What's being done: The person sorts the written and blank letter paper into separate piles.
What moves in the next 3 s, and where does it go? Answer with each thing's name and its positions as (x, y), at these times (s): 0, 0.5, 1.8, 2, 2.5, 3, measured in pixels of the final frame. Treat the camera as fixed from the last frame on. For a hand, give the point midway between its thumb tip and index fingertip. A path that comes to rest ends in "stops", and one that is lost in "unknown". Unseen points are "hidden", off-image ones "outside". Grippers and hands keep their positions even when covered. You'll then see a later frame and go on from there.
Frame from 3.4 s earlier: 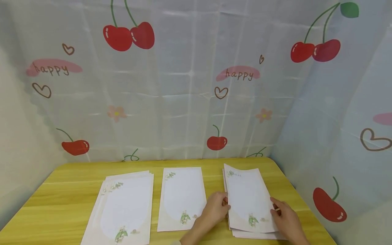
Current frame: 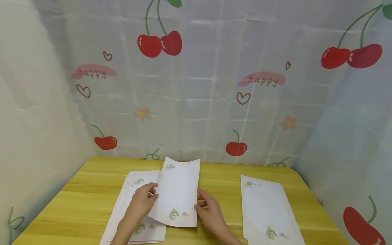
blank floral letter paper: (178, 193) (152, 199) (147, 201) stops
left hand: (159, 191) (135, 197) (147, 195) (174, 191) (219, 203) (204, 166)
right hand: (198, 198) (172, 203) (180, 196) (191, 185) (218, 178) (222, 168)

